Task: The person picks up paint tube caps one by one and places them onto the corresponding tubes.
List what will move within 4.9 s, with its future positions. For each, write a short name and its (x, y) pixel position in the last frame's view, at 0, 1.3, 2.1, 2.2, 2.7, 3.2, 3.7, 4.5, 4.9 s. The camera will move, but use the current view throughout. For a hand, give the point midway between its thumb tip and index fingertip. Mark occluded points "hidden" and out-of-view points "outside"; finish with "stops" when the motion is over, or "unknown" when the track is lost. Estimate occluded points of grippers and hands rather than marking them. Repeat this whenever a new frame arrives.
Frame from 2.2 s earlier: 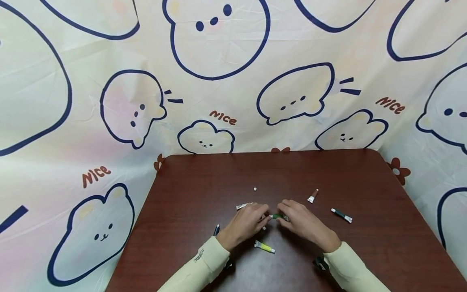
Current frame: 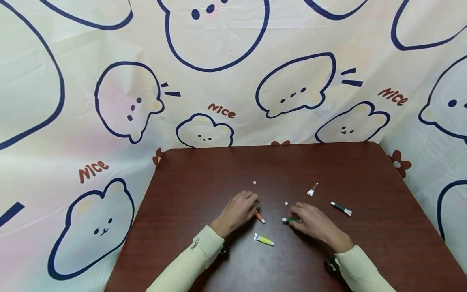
green paint tube: (292, 221) (300, 223) (304, 224) stops
small white tube cap: (284, 220) (291, 223) (296, 222) stops
left hand: (254, 205) (250, 189) (250, 182) (250, 181) (250, 180) (249, 179) (251, 182) stops
right hand: (286, 221) (293, 225) (297, 225) (297, 223) (304, 210) (307, 199) (307, 194) (307, 190) (305, 190)

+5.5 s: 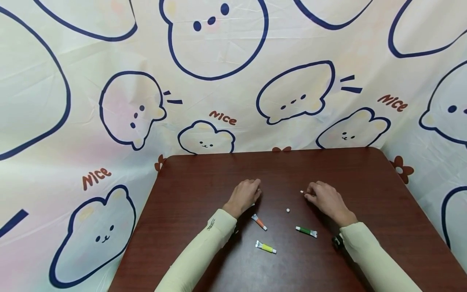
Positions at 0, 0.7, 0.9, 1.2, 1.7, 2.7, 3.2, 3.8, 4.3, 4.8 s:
brown paint tube: (305, 194) (302, 195) (301, 195) (300, 198) (297, 201) (295, 205) (293, 208) (290, 213) (286, 215) (284, 216)
left hand: (254, 190) (253, 193) (253, 195) (253, 196) (252, 201) (257, 207) (259, 211) (263, 213) (266, 215) (270, 217)
right hand: (302, 195) (298, 197) (297, 198) (297, 200) (294, 204) (291, 208) (289, 211) (284, 216) (280, 217) (278, 217)

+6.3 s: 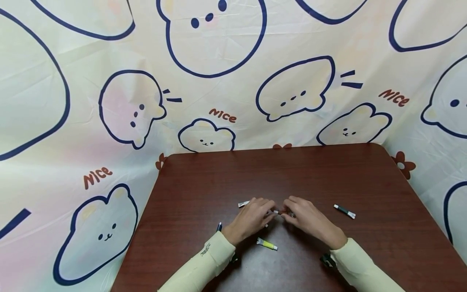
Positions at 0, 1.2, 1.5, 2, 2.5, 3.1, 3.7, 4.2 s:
brown paint tube: (285, 213) (283, 212) (283, 212) (282, 212) (283, 207) (290, 196) stops
small white tube cap: (276, 212) (274, 211) (275, 211) (275, 208) (276, 204) (284, 194) (287, 191) (289, 193)
left hand: (272, 213) (270, 212) (270, 212) (268, 212) (262, 207) (247, 204) (232, 206) (227, 207)
right hand: (279, 215) (278, 214) (278, 215) (278, 214) (278, 208) (286, 198) (288, 196) (290, 196)

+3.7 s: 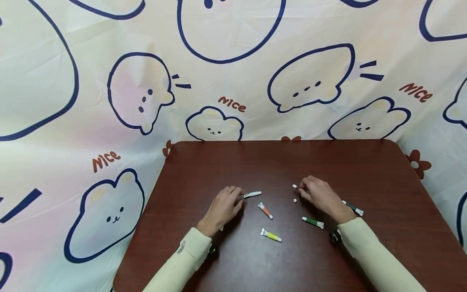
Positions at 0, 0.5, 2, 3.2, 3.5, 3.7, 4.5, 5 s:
blue paint tube: (225, 219) (225, 219) (225, 219) (223, 217) (223, 214) (226, 212) (240, 208) (248, 206)
left hand: (239, 198) (234, 198) (218, 206) (217, 220) (218, 216) (219, 214) (233, 209) (244, 207)
right hand: (296, 190) (297, 191) (291, 196) (290, 201) (292, 198) (292, 198) (288, 199) (286, 201)

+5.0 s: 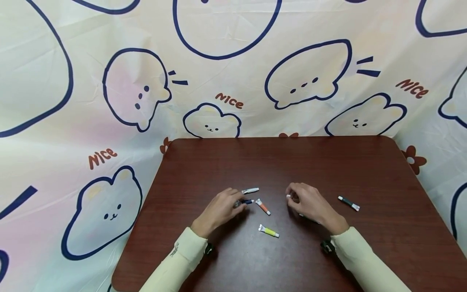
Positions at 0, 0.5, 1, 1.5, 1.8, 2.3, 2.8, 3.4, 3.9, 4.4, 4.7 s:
blue paint tube: (245, 202) (253, 203) (259, 204) (262, 205) (264, 207) stops
small white tube cap: (288, 196) (286, 199) (282, 202) (280, 204) (278, 205) (275, 207) hidden hidden (274, 206) (274, 206) hidden
left hand: (241, 204) (249, 205) (254, 205) (258, 207) (260, 208) (262, 210) (262, 208) stops
right hand: (284, 198) (282, 201) (278, 203) (275, 206) (273, 207) stops

